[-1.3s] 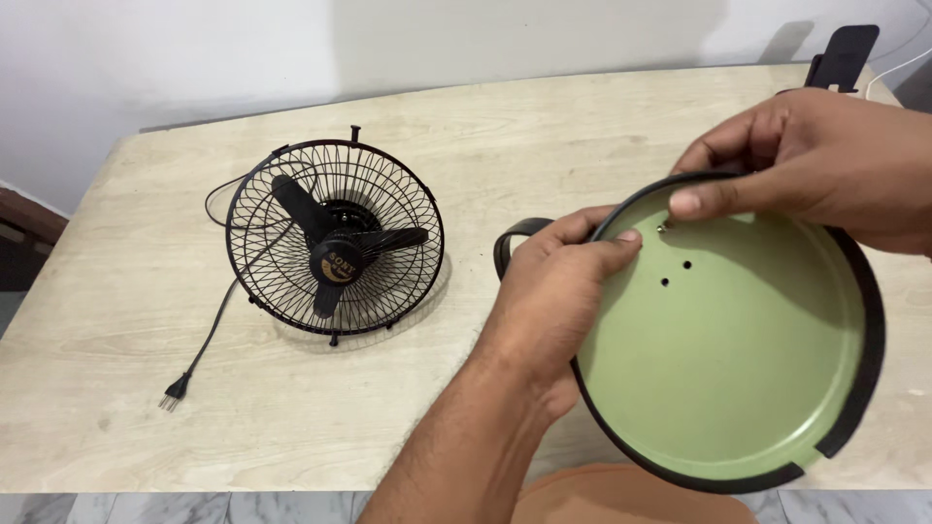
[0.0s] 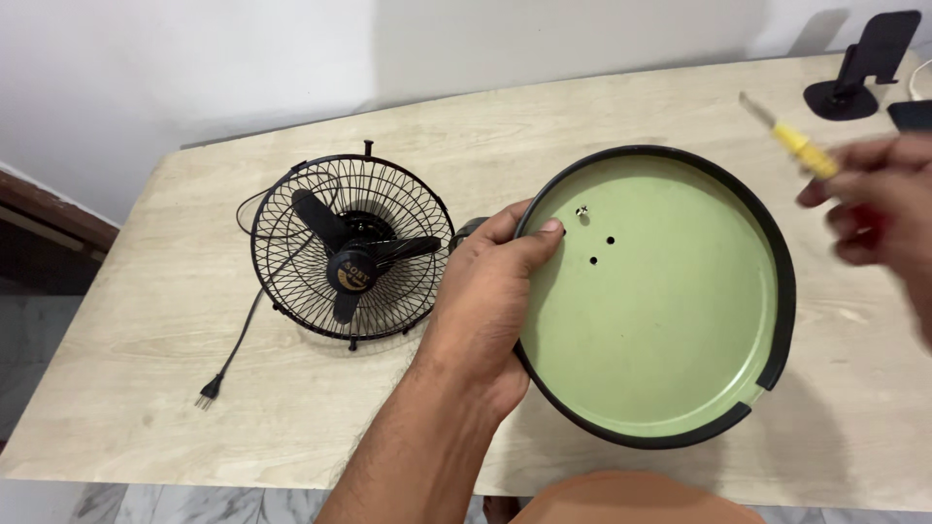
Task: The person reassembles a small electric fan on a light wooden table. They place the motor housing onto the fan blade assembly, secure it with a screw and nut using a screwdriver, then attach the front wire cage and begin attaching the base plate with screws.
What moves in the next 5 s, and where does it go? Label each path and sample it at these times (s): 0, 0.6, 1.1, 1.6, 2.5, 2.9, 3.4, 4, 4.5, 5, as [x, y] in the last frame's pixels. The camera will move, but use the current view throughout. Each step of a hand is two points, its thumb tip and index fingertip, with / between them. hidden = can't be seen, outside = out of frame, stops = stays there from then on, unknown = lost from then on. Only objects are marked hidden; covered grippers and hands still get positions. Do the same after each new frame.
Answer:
green round base plate with black rim and bracket: [652, 297] [645, 301] [638, 303] [642, 319] [636, 323] [642, 340] [638, 318] [640, 303] [627, 309] [628, 314]
yellow and red screwdriver: [815, 160] [767, 217] [753, 222] [747, 224] [752, 211] [753, 230] [730, 221] [726, 222] [730, 210] [716, 212]
small metal screw: [582, 214] [585, 214] [587, 216] [602, 230] [608, 233] [618, 250] [605, 231] [603, 212] [607, 220] [589, 225]
left hand: [553, 223]/[570, 209] [556, 224]/[573, 210] [555, 226]/[572, 211] [570, 236]/[585, 227] [573, 236]/[585, 229] [583, 255]/[595, 239] [578, 240]/[581, 214] [572, 231]/[590, 203] [596, 237]/[585, 208] [570, 240]/[572, 212]
right hand: [832, 187]/[818, 173] [722, 233]/[720, 197] [709, 235]/[700, 202] [719, 213]/[701, 186] [717, 205]/[718, 192] [718, 241]/[724, 224] [688, 228]/[705, 212] [663, 222]/[674, 202] [675, 231]/[677, 206] [659, 227]/[646, 205]

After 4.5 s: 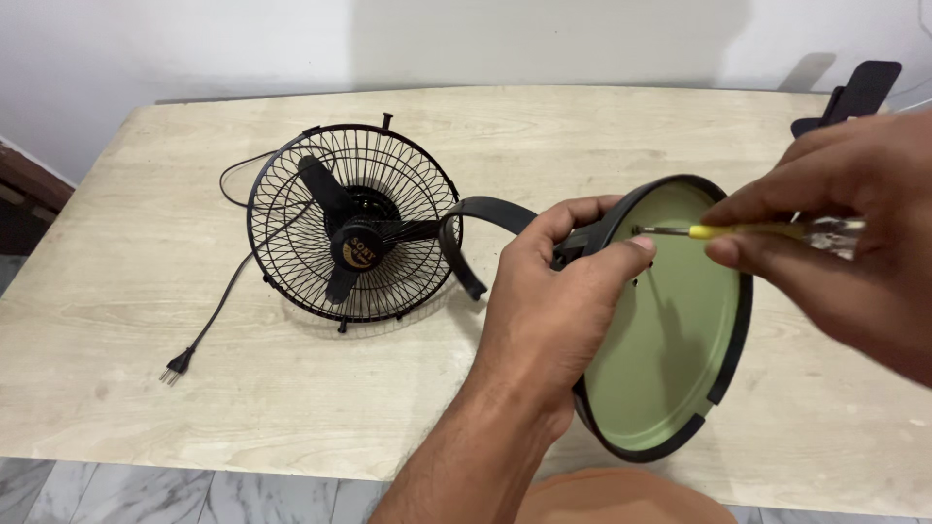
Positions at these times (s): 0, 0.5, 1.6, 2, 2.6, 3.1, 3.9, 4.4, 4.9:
green round base plate with black rim and bracket: [664, 319] [663, 323] [658, 317] [667, 316] [679, 317] [684, 333] [670, 320] [675, 335] [675, 340]
yellow and red screwdriver: [765, 233] [758, 232] [742, 222] [756, 200] [735, 191] [746, 212] [741, 200] [748, 179] [745, 189]
small metal screw: [638, 230] [625, 232] [622, 227] [619, 221] [604, 218] [610, 229] [599, 219] [613, 231] [604, 232]
left hand: [645, 244]/[625, 215] [616, 244]/[610, 217] [609, 248]/[605, 213] [604, 222]/[610, 207] [560, 187]/[604, 212] [562, 198]/[595, 235] [560, 191]/[597, 224] [579, 200]/[607, 232] [559, 191]/[597, 232]
right hand: [707, 247]/[709, 223] [698, 241]/[685, 219] [734, 198]/[744, 194] [708, 223]/[717, 188] [695, 214]/[706, 187] [685, 221]/[706, 212] [697, 217]/[694, 174] [694, 192]/[717, 166] [700, 209]/[706, 165]

